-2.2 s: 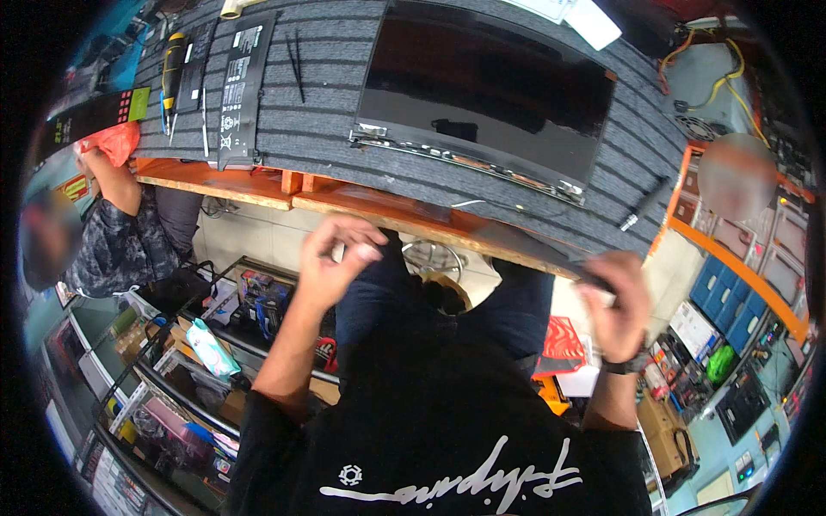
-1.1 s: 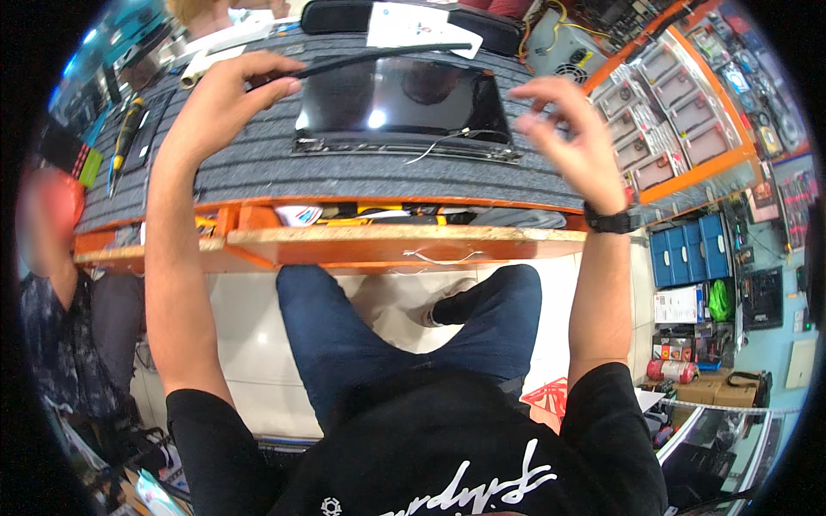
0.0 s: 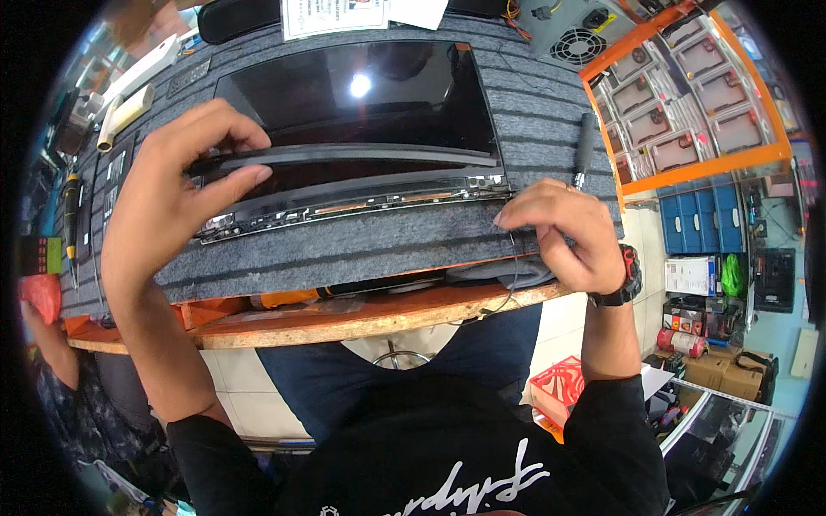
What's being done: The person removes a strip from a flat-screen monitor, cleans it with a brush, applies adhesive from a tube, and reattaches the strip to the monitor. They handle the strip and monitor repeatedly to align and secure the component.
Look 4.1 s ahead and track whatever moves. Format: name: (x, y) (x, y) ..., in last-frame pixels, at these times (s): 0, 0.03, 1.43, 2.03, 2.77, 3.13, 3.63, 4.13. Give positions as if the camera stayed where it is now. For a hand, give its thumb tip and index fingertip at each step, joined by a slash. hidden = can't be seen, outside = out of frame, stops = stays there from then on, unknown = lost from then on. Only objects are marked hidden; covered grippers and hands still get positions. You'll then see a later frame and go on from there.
long black plastic bezel strip: (348, 152) (351, 157) (331, 193) (314, 190) (316, 170) (366, 172) (357, 80) (368, 181)
left hand: (252, 180)/(248, 147) (254, 182)/(249, 149) (270, 212)/(258, 181) (175, 168)/(182, 153) (179, 209)/(198, 173) (306, 189)/(318, 143) (228, 162)/(236, 129) (236, 220)/(243, 191)
right hand: (533, 229)/(511, 221) (535, 222)/(511, 213) (408, 211)/(397, 170) (412, 197)/(383, 174) (439, 186)/(408, 158) (433, 183)/(403, 140) (494, 207)/(487, 190) (507, 179)/(504, 162)

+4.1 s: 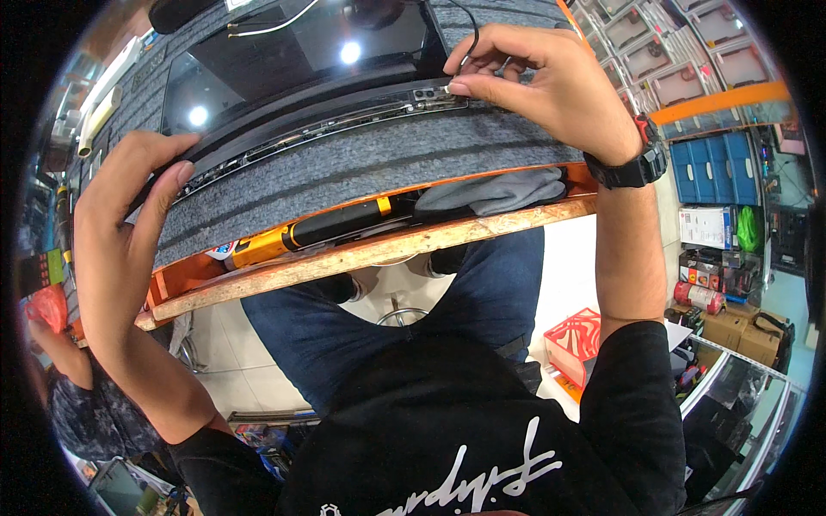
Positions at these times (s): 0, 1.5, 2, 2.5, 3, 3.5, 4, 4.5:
long black plastic bezel strip: (303, 112) (323, 113) (326, 113) (332, 109) (266, 140) (212, 160) (215, 159) hidden
left hand: (175, 173)/(179, 145) (227, 170)/(233, 141) (232, 168)/(237, 143) (245, 165)/(248, 139) (246, 167)/(249, 132) (150, 209)/(150, 186) (172, 201)/(167, 177) (173, 206)/(164, 192)
right hand: (461, 88)/(456, 71) (464, 86)/(456, 71) (462, 88)/(455, 73) (470, 88)/(462, 64) (305, 105)/(292, 88) (219, 174)/(201, 160) (219, 168)/(200, 153) unknown

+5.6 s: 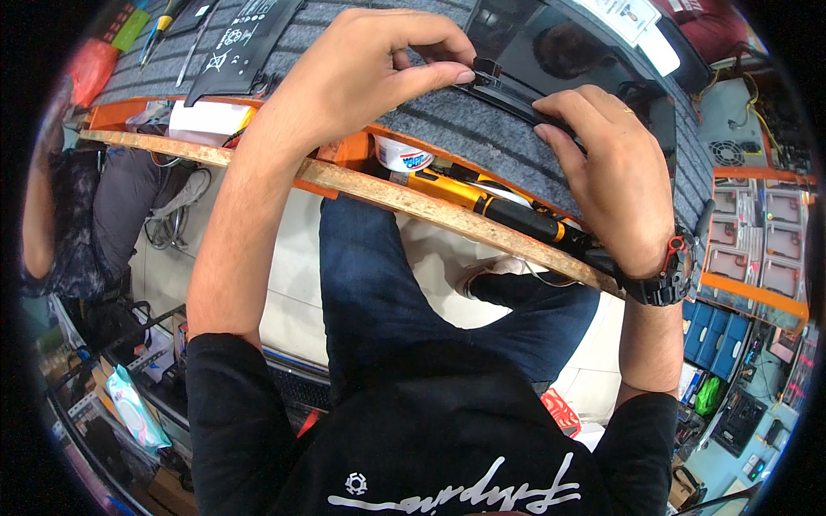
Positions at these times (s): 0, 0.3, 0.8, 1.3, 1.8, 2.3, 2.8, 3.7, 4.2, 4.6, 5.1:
long black plastic bezel strip: (565, 126) (568, 127) (565, 126) (563, 129) (571, 137) (576, 137) (576, 134) (593, 150) (587, 148) stops
left hand: (453, 79)/(453, 57) (465, 73)/(466, 51) (465, 73)/(464, 54) (454, 85)/(458, 69) (437, 100)/(454, 85) (432, 110)/(450, 93) (449, 98)/(456, 76) (467, 113)/(475, 86) (414, 91)/(423, 69) (410, 85)/(416, 65) (416, 91)/(423, 69)
right hand: (554, 129)/(553, 110) (556, 133)/(557, 113) (558, 132)/(558, 113) (556, 131)/(558, 116) (553, 146)/(558, 127) (558, 149)/(560, 129) (560, 146)/(557, 126) (740, 186)/(734, 169) (661, 226)/(670, 204) (659, 214)/(667, 205) (665, 220)/(670, 204)

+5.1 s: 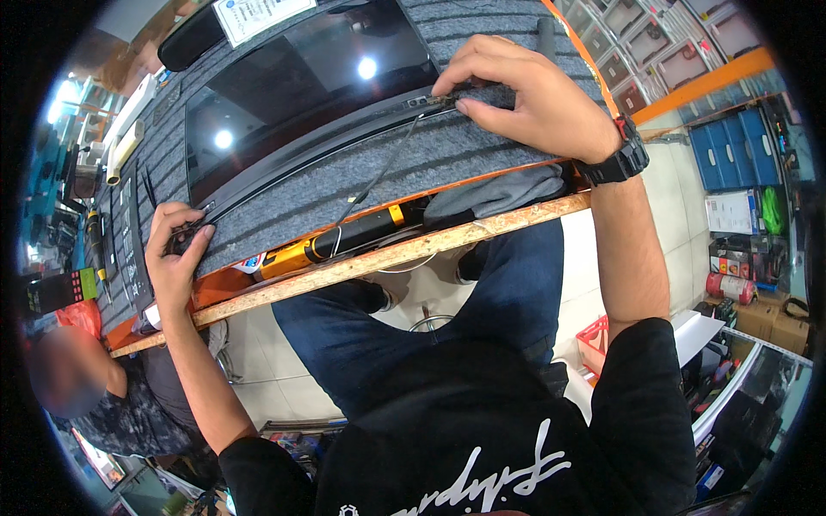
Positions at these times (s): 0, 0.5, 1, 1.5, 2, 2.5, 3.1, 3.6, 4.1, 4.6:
long black plastic bezel strip: (299, 154) (300, 149) (307, 147) (241, 187) (244, 188) (243, 194) (245, 189) (246, 190) (240, 199) (246, 210)
left hand: (208, 231)/(198, 219) (205, 230)/(196, 217) (213, 230)/(203, 201) (198, 226)/(193, 214) (196, 220)/(197, 213) (198, 217)/(202, 211) (197, 220)/(198, 212) (203, 227)/(200, 212) (203, 227)/(201, 210) (218, 242)/(213, 231)
right hand: (462, 109)/(446, 90) (446, 109)/(438, 92) (491, 77)/(445, 52) (234, 203)/(226, 193) (236, 196)/(229, 189) (239, 201)/(225, 194) (243, 196)/(231, 193) (246, 197)/(227, 195) (246, 196)/(229, 190) (258, 206)/(244, 201)

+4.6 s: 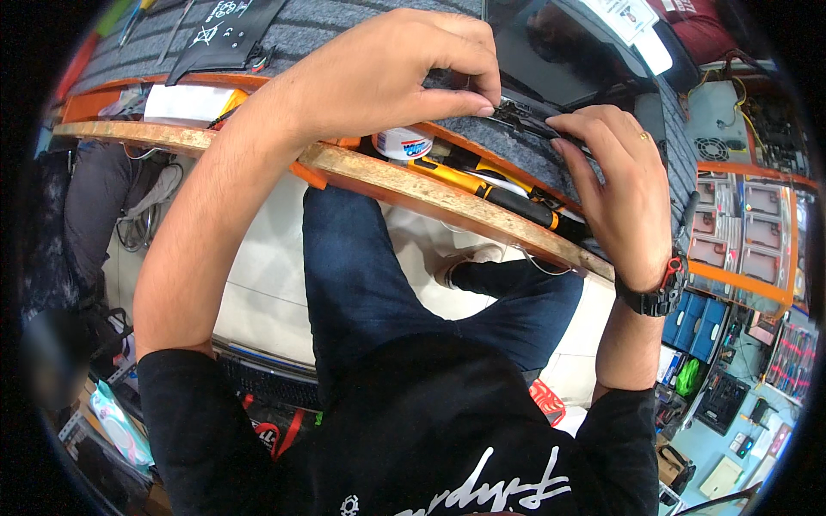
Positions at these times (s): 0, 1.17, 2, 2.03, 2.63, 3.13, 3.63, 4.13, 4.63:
long black plastic bezel strip: (589, 148) (581, 139) (612, 155) (612, 151) (604, 152) (604, 143) stops
left hand: (479, 111)/(484, 95) (491, 113)/(520, 47) (578, 166)/(604, 160) (579, 166)/(604, 160) (572, 166)/(590, 163) (572, 156)/(594, 151) (572, 157)/(594, 156) (574, 159)/(593, 156) (605, 187)/(630, 186)
right hand: (570, 144)/(565, 127) (621, 150)/(614, 123) (654, 209)/(659, 192) (653, 208)/(658, 193) (647, 198)/(647, 192) (642, 202)/(645, 196) stops

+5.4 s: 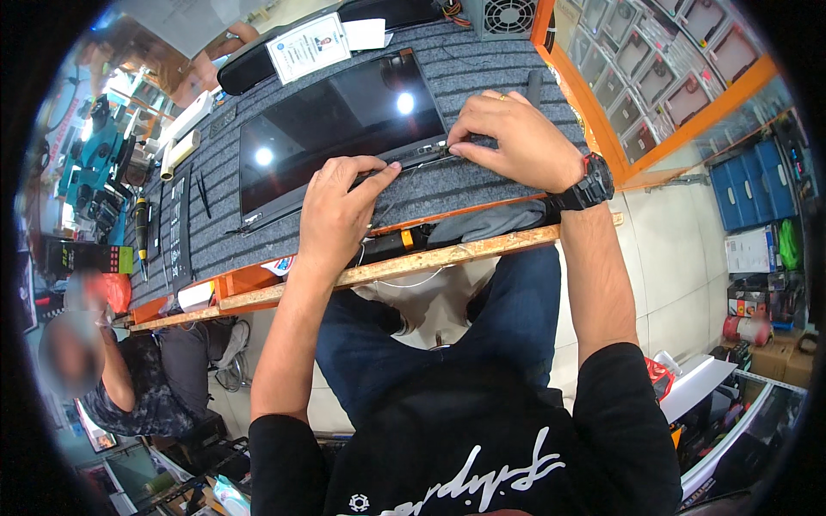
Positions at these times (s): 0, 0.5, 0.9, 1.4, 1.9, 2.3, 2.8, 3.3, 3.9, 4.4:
long black plastic bezel strip: (343, 177) (345, 177) (345, 177) (338, 180) (336, 181) (335, 183) (335, 183) (336, 182) (305, 202) (317, 191)
left hand: (374, 192)/(396, 166) (376, 190)/(396, 165) (375, 189)/(394, 167) (381, 188)/(395, 172) (380, 187)/(390, 170) (376, 186)/(385, 171) (378, 189)/(389, 172) (375, 197)/(385, 177) (237, 244)/(225, 230) (288, 218)/(296, 204)
right hand: (462, 150)/(461, 141) (458, 148)/(457, 141) (458, 149)/(458, 140) (443, 161)/(431, 153) (443, 159)/(436, 156) (444, 159)/(435, 154) (434, 164)/(416, 160) (442, 163)/(423, 160) (399, 161)/(359, 158) (361, 180)/(354, 173)

